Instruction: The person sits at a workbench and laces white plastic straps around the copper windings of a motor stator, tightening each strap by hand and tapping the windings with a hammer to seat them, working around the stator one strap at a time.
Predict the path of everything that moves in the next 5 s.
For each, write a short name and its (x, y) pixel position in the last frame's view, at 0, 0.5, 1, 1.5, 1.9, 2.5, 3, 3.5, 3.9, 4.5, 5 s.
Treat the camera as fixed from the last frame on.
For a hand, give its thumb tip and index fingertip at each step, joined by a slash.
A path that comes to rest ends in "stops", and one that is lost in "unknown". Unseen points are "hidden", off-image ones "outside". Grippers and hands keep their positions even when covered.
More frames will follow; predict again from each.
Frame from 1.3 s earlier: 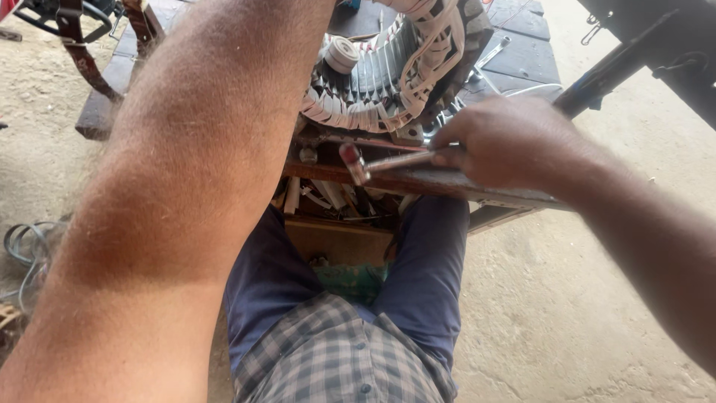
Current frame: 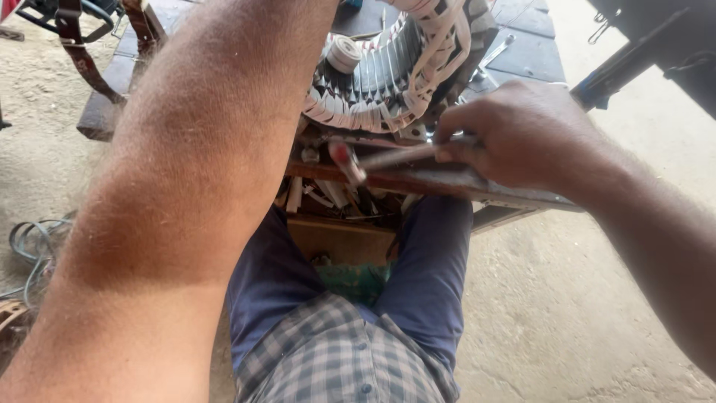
small hammer with red tip and metal handle: (397, 157) (433, 27) (531, 152) (510, 147) stops
white lacing strap: hidden hidden (449, 42) (395, 103) (408, 128) (410, 123) (406, 133) (406, 132) (406, 134) (411, 125) (406, 61)
right hand: (460, 117)/(462, 119) (477, 79)/(473, 78) (534, 185)/(531, 190) (462, 129)/(466, 125) (375, 27)/(379, 11) (371, 4)/(372, 19) (374, 11)/(371, 12) (381, 35)/(380, 39) (381, 4)/(377, 12) (385, 16)/(379, 17) (398, 54)/(387, 52)

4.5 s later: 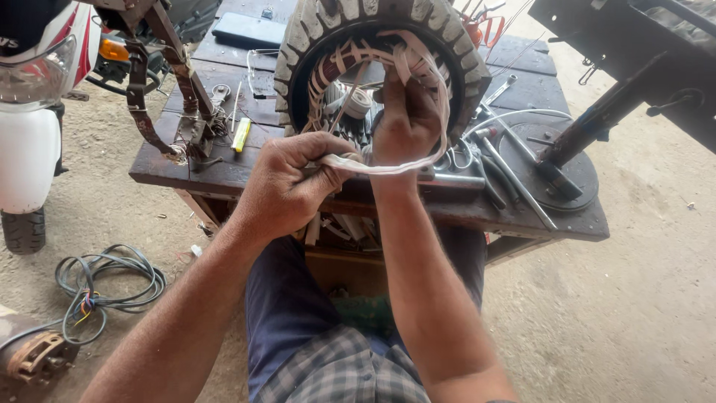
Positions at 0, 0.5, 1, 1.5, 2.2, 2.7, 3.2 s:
white lacing strap: (416, 165) (409, 111) (391, 138) (374, 133) (414, 149) (453, 156) (442, 174)
left hand: (348, 164)/(357, 159) (362, 172)/(365, 167) (423, 209)/(403, 211) (397, 213)/(368, 218) (361, 112)/(428, 100) (390, 65)/(394, 35) (397, 58)/(370, 48)
right hand: (390, 75)/(385, 75) (402, 104)/(393, 103) (397, 99)/(402, 92) (369, 115)/(374, 90) (408, 222)/(411, 219) (491, 262)/(469, 274) (484, 295)/(455, 316)

